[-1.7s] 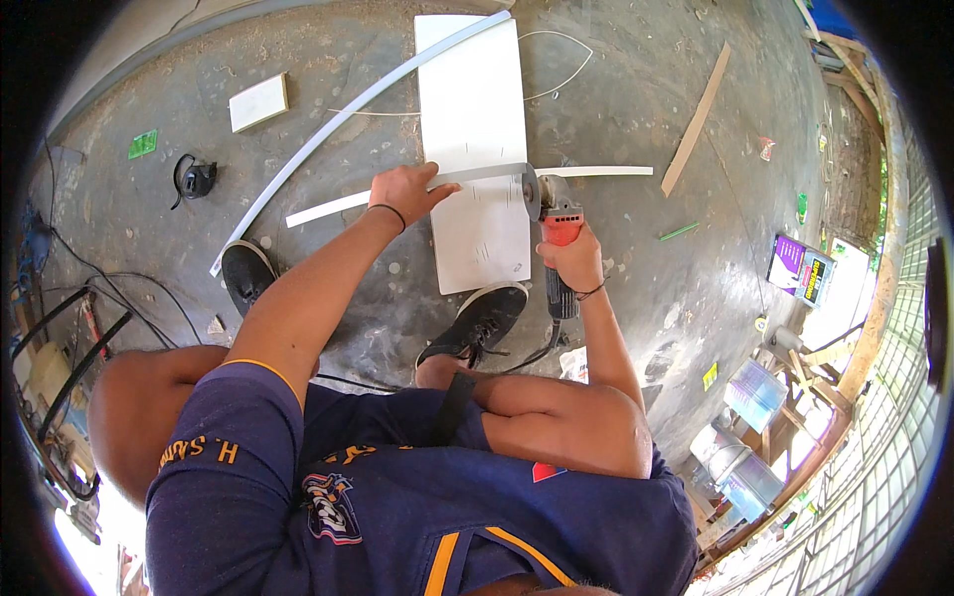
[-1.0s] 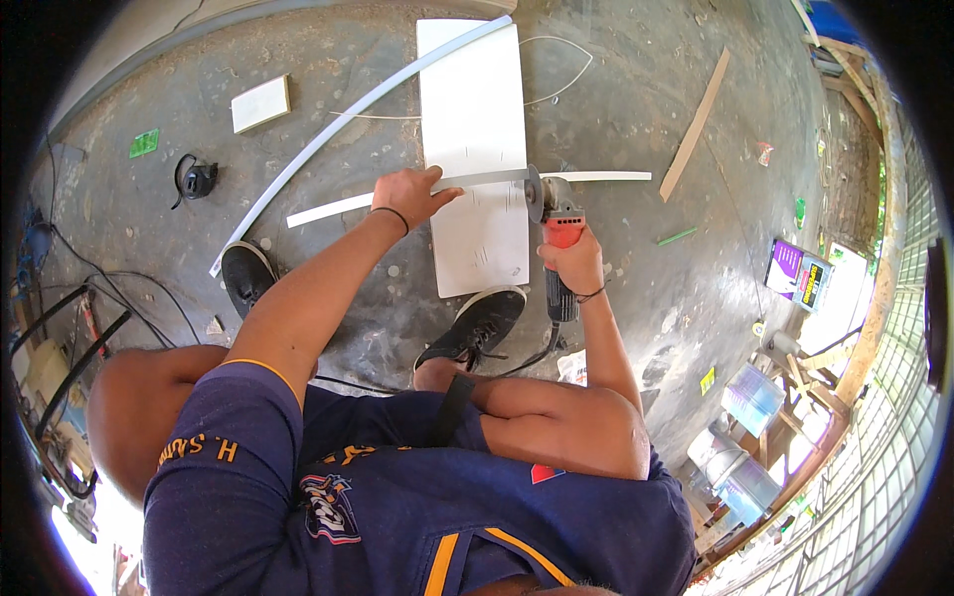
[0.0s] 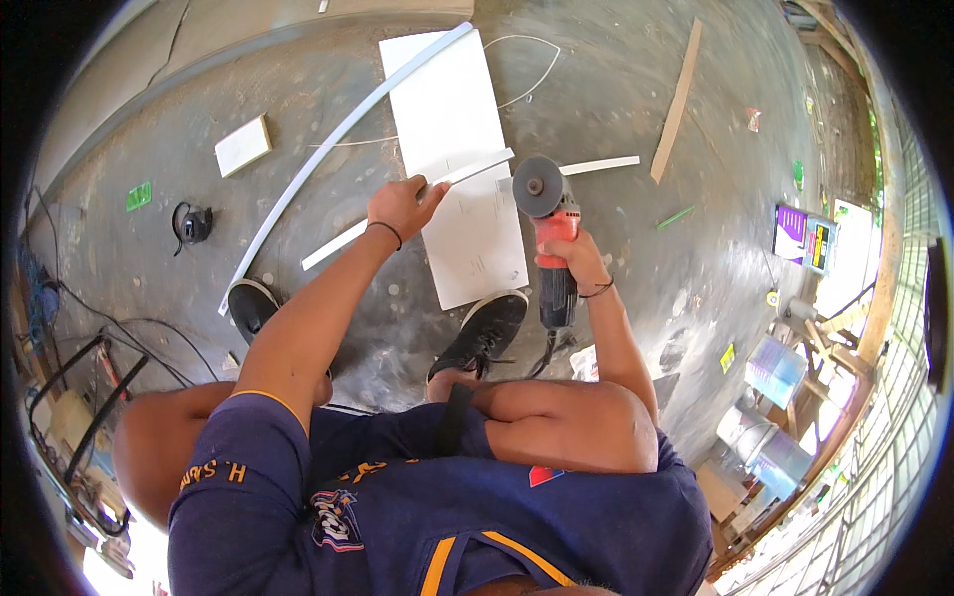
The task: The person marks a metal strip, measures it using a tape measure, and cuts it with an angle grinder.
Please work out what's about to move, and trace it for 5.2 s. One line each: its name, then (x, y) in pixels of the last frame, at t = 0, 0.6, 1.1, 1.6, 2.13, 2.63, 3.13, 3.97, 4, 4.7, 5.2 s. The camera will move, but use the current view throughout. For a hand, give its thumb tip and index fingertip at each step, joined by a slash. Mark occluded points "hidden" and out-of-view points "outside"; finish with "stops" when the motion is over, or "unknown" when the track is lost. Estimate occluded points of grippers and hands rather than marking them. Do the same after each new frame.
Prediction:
red and black angle grinder: (555, 235) (551, 242) (550, 245) (551, 246) (557, 248) (553, 247) (552, 248) (552, 250) (552, 249) (559, 248) (585, 235)
short metal strip: (405, 200) (411, 200) (413, 202) (407, 202) (406, 198) (408, 199) (408, 200) (403, 204) (404, 203) (400, 198) (366, 164)
left hand: (447, 186)/(420, 202) (451, 191)/(421, 198) (452, 197)/(425, 197) (444, 197)/(421, 198) (437, 191)/(425, 190) (441, 196)/(427, 190) (440, 197)/(424, 190) (438, 201)/(424, 197) (438, 201)/(424, 197) (426, 182)/(417, 186) (374, 157)/(366, 152)
right hand: (542, 247)/(542, 233) (543, 249)/(536, 238) (542, 249)/(535, 239) (543, 253)/(535, 241) (549, 253)/(536, 232) (544, 252)/(537, 239) (545, 253)/(538, 242) (545, 254)/(536, 243) (545, 254)/(537, 243) (551, 253)/(539, 237) (583, 236)/(563, 236)

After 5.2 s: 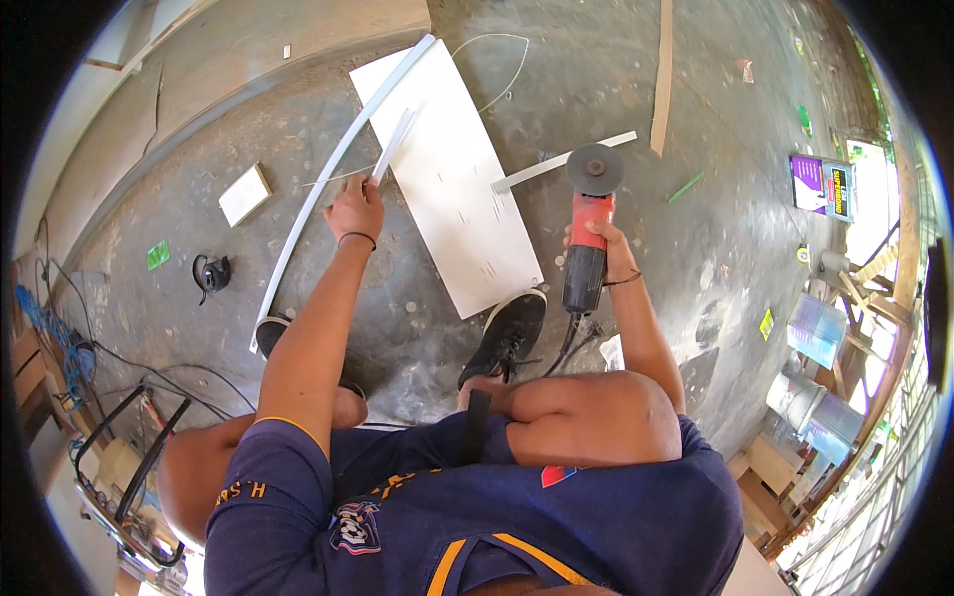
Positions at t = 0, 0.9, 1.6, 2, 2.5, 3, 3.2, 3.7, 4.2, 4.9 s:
red and black angle grinder: (590, 223) (606, 219) (641, 255) (641, 259) (630, 269) (632, 266) (640, 262) stops
short metal strip: (562, 159) (562, 159) (562, 159) (562, 159) (562, 159) (562, 159) (562, 159) (567, 155) (530, 197) (530, 201)
black tape measure with yellow blade: (215, 274) (215, 274) (215, 274) (215, 274) (216, 272) (217, 270) (220, 265) (253, 166) (415, 165) (493, 237)
left hand: (373, 183)/(364, 179) (559, 281)/(545, 291) (552, 294)/(541, 297) (528, 243)/(518, 250) (306, 222)/(309, 204) (213, 294)/(210, 259) (220, 282)/(208, 255) (255, 170)/(252, 165) (400, 127)/(415, 149) (502, 259)/(473, 206)
right hand: (589, 224)/(572, 227) (610, 211)/(593, 206) (652, 250)/(632, 236) (663, 254)/(639, 240) (623, 271)/(621, 270) (611, 278)/(632, 284) (582, 269)/(610, 259) (543, 166)/(539, 156) (500, 222)/(503, 206) (497, 233)/(489, 220)

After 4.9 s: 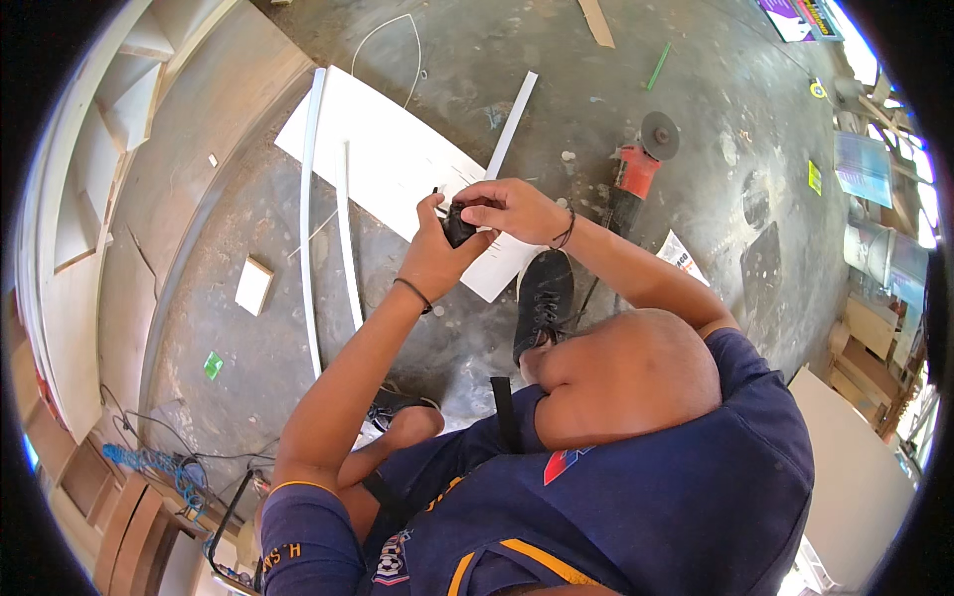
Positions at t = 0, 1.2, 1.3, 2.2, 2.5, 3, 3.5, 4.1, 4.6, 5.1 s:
short metal strip: (495, 164) (495, 164) (495, 164) (495, 164) (493, 160) (508, 149) (476, 184) (483, 170) (505, 155) (502, 159)
black tape measure with yellow blade: (461, 223) (476, 252) (479, 255) (448, 301) (428, 290) (424, 286) (413, 283) (419, 281) stops
left hand: (487, 236)/(439, 199) (500, 250)/(473, 254) (501, 255)/(471, 252) (459, 275)/(464, 292) (432, 249)/(442, 272) (434, 240)/(445, 268) (428, 235)/(438, 266) (435, 233)/(446, 263) (439, 240)/(442, 255) (441, 245)/(451, 264)
right hand: (467, 215)/(459, 204) (492, 237)/(486, 233) (491, 246)/(490, 246) (564, 93)/(555, 105) (497, 118)/(518, 126) (526, 106)/(517, 105) (480, 145)/(468, 141) (505, 114)/(489, 110) (549, 86)/(528, 77) (553, 86)/(531, 78)

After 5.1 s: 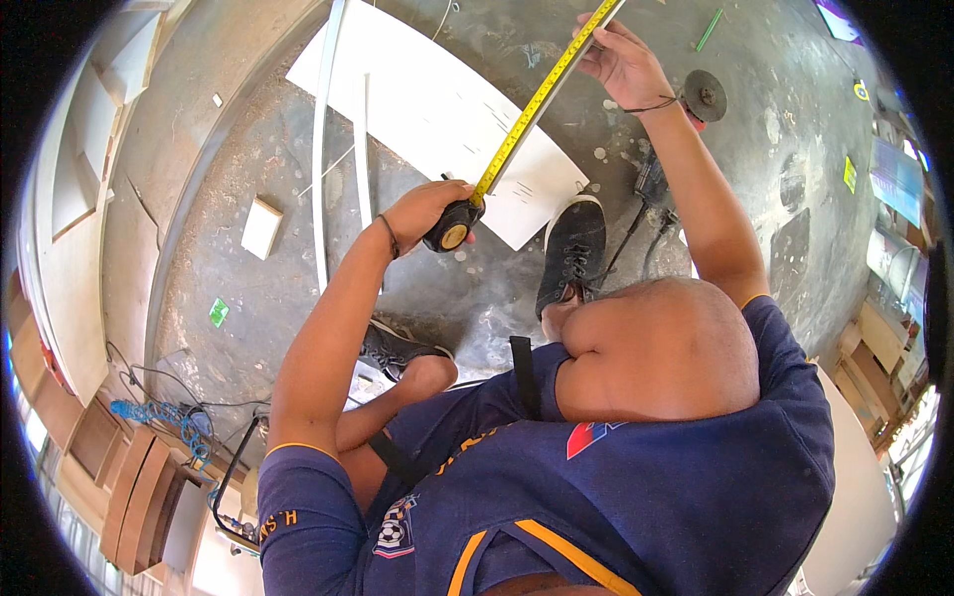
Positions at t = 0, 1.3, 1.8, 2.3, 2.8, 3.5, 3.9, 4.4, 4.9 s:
short metal strip: (547, 98) (553, 68) (552, 93) (510, 150) stops
black tape measure with yellow blade: (452, 226) (415, 196) (396, 165) (412, 199) (423, 220) (427, 255) (431, 261) (436, 252) (431, 246)
left hand: (470, 186)/(479, 207) (409, 153)/(420, 166) (374, 127)/(392, 134) (421, 149)/(427, 168) (443, 198)/(432, 220) (443, 231)/(426, 240) (446, 233)/(437, 245) (454, 231)/(442, 246) (451, 225)/(441, 238)
right hand: (605, 31)/(579, 19) (596, 47)/(591, 55) (536, 101)/(526, 78) (501, 201)/(477, 177) (569, 90)/(554, 92) (557, 98)/(558, 116) (553, 100)/(558, 120) (549, 101)/(557, 123) (557, 102)/(572, 112)

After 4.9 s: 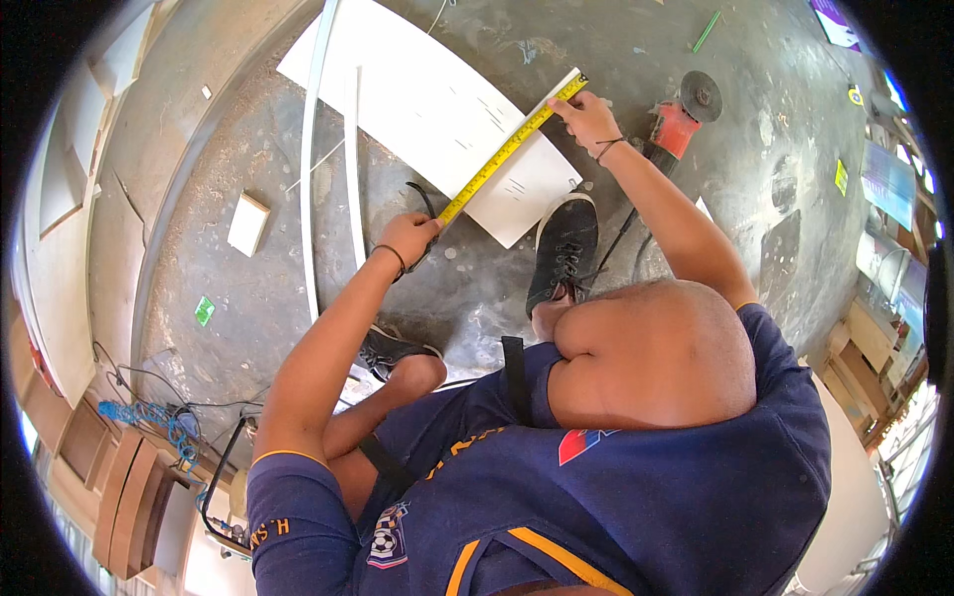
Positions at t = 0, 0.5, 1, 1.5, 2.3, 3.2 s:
short metal strip: (505, 145) (509, 146) (511, 139) (511, 141) (509, 130) (511, 123)
left hand: (441, 222)/(430, 235) (439, 214)/(424, 229) (434, 220)/(424, 232) (442, 223)/(433, 236) (449, 208)/(444, 223) (450, 206)/(449, 220)
right hand: (551, 99)/(565, 109) (511, 157)/(499, 143) (526, 149)/(509, 136) (528, 149)/(512, 131) (522, 144)/(507, 119) (523, 136)/(509, 107)

